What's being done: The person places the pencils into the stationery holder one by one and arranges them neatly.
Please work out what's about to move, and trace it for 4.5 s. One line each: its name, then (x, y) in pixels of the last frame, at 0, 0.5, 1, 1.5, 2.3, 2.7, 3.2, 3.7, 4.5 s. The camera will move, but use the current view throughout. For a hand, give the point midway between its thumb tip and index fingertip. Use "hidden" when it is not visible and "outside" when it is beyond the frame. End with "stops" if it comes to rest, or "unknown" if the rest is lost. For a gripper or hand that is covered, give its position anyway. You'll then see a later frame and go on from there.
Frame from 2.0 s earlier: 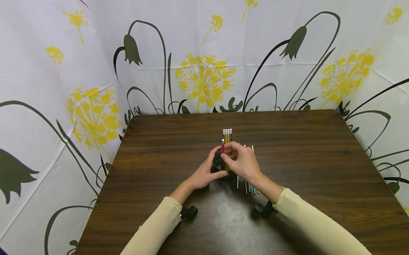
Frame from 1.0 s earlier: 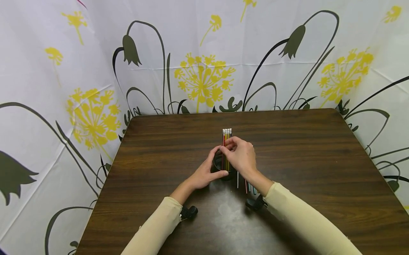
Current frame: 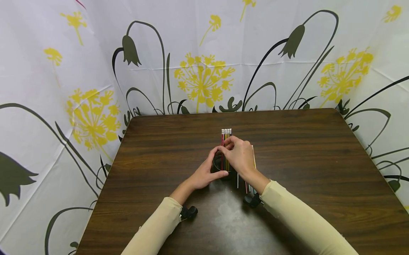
yellow pencil: (256, 168) (256, 168) (256, 168) (255, 169) (261, 171) (262, 157) (249, 136) (238, 145) (234, 154)
right hand: (213, 145) (219, 141) (244, 148) (245, 157) (250, 159) (252, 142) (244, 124) (230, 137) (225, 148)

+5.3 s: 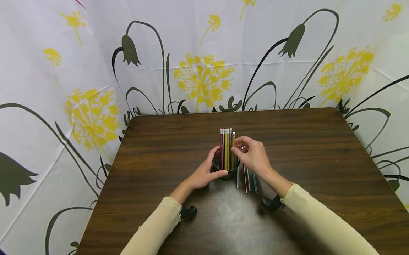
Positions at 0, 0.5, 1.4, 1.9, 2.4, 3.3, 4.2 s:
teal pencil: (253, 171) (253, 171) (253, 171) (253, 171) (253, 170) (257, 171) (247, 133)
right hand: (225, 146) (224, 144) (224, 143) (229, 138) (242, 153) (246, 159) (240, 125)

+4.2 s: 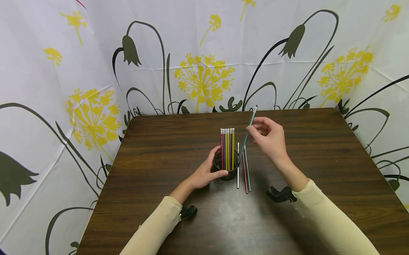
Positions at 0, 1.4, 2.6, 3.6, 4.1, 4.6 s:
teal pencil: (248, 133) (234, 153) (236, 151) stops
right hand: (241, 125) (226, 148) (227, 145) (227, 144) (235, 141) (238, 153)

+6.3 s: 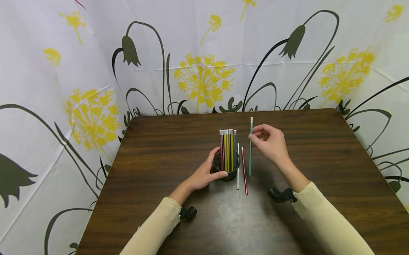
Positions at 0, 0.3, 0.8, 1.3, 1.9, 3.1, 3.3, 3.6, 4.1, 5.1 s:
teal pencil: (251, 147) (244, 141) (233, 152) (232, 154) (231, 154) (231, 152) stops
right hand: (242, 134) (238, 132) (226, 145) (224, 150) (224, 150) (224, 146) (224, 146) (224, 147) (234, 141) (236, 160)

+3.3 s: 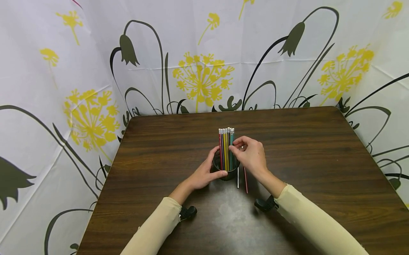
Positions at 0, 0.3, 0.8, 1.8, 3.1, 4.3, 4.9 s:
red pencil: (245, 171) (245, 171) (245, 171) (247, 174) (251, 139) (229, 153) (228, 152)
right hand: (223, 146) (224, 146) (234, 140) (236, 159) (242, 125) (220, 145) (220, 144)

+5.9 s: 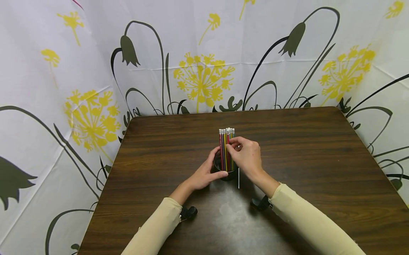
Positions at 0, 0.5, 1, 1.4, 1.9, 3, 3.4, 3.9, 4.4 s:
shiny dark gray pencil: (239, 166) (239, 166) (239, 166) (239, 166) (242, 166) (246, 128) (232, 142) (226, 153) (224, 153)
right hand: (220, 143) (220, 145) (233, 137) (232, 149) (232, 156) (238, 121) (224, 137) (218, 149) (217, 151)

